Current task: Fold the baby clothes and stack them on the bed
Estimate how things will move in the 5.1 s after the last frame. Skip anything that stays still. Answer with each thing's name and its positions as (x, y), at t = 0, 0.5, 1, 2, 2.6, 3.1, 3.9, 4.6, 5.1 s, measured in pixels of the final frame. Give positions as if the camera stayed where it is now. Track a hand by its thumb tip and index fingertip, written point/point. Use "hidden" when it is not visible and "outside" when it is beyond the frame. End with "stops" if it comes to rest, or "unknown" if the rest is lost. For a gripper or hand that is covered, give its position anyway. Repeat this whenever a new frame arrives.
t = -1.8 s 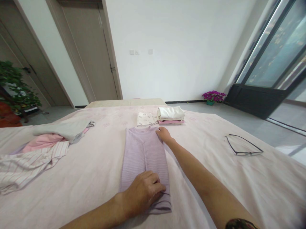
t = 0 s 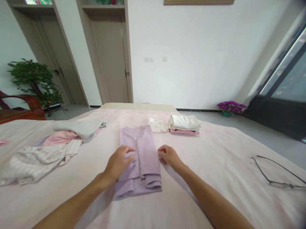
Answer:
lavender ribbed baby cardigan: (139, 156) (138, 158) (139, 158) (140, 158) (139, 156) (138, 156) (138, 157) (135, 151) (136, 149)
left hand: (132, 154)/(134, 151) (159, 195)/(155, 193) (159, 186)/(157, 187) (158, 190)/(157, 190) (146, 192)/(153, 184) (150, 189)/(150, 189) (108, 159)/(113, 158) unknown
right hand: (159, 154)/(158, 152) (167, 187)/(164, 188) (167, 186)/(164, 187) (167, 190)/(164, 191) (166, 189)/(162, 189) (168, 187)/(162, 185) (165, 158)/(160, 158) (140, 154)/(131, 150) (140, 154)/(133, 154)

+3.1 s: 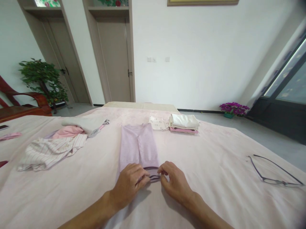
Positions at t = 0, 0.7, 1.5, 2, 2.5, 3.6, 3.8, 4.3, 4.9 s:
left hand: (149, 177)/(149, 177) (112, 151)/(116, 151) unknown
right hand: (165, 177)/(159, 175) (164, 153)/(159, 153) (140, 148)/(132, 145) (140, 148)/(134, 148) (152, 126)/(151, 125) (148, 123)/(148, 124) (148, 124)/(148, 125) (153, 131)/(150, 129) (157, 159)/(153, 157)

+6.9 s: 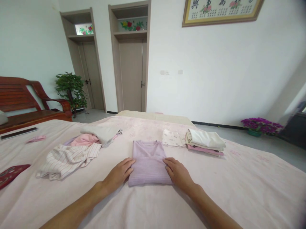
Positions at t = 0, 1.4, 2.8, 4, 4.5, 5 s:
lavender ribbed baby cardigan: (150, 165) (151, 169) (153, 169) (171, 181) (211, 127) (208, 135)
left hand: (132, 169)/(137, 161) (137, 161)/(134, 154) unknown
right hand: (167, 167)/(163, 161) (170, 156)/(167, 157) (172, 165)/(170, 162) (174, 183)/(174, 178) (210, 125)/(207, 125) (206, 129)/(204, 129)

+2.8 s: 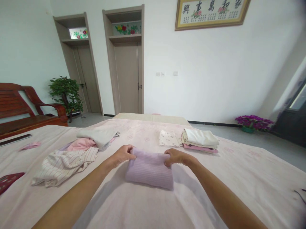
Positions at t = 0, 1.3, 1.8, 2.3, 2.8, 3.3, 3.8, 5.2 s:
lavender ribbed baby cardigan: (150, 169) (168, 179) (205, 126) (203, 133) stops
right hand: (168, 164)/(166, 161) (170, 181)/(170, 177) (202, 124)/(201, 124) (199, 128)/(198, 128) (200, 133)/(199, 130) (196, 135)/(195, 132) (179, 185)/(176, 173) (181, 185)/(177, 174)

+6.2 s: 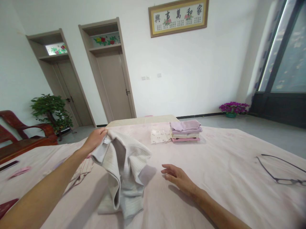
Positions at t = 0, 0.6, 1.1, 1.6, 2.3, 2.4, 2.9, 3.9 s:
light gray ribbed baby shirt: (122, 170) (123, 177) (123, 178) (122, 177) (122, 169) stops
left hand: (108, 131)/(108, 133) (135, 170)/(135, 162) (118, 161)/(122, 158) (114, 158)/(119, 158) (129, 161)/(128, 157) stops
right hand: (165, 175)/(162, 167) (165, 178)/(161, 175) (164, 177)/(160, 175) (165, 175)/(161, 174) (165, 167)/(160, 163) (163, 161)/(159, 153) (156, 152)/(157, 146) (153, 179)/(148, 170)

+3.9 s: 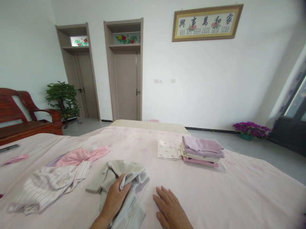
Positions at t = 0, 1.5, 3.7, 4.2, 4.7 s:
light gray ribbed baby shirt: (122, 188) (120, 191) (141, 223) (143, 211) (145, 193)
right hand: (160, 215)/(153, 198) (153, 210)/(147, 197) (182, 185)/(182, 188) (181, 180)/(182, 183) (175, 162)/(177, 167)

